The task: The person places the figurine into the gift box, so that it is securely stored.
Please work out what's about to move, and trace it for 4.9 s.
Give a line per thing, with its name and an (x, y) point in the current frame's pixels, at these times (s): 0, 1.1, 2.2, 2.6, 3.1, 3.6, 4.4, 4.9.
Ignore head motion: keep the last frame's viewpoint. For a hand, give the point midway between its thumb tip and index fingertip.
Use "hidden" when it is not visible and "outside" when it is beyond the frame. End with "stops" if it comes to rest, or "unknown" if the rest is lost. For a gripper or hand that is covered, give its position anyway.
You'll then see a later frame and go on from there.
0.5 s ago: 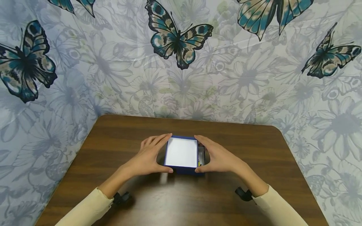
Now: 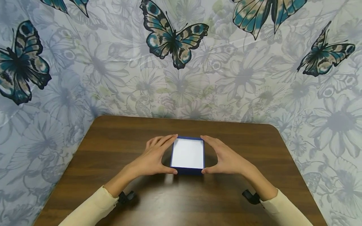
blue square gift box lid: (188, 154) (191, 146) (194, 136) (193, 137) (193, 138) (191, 138) (191, 143) (190, 150)
left hand: (173, 153) (173, 144) (172, 138) (171, 138) (172, 140) (173, 142) (175, 145) (174, 152)
right hand: (197, 153) (200, 147) (204, 138) (204, 135) (203, 142) (201, 143) (199, 146) (197, 152)

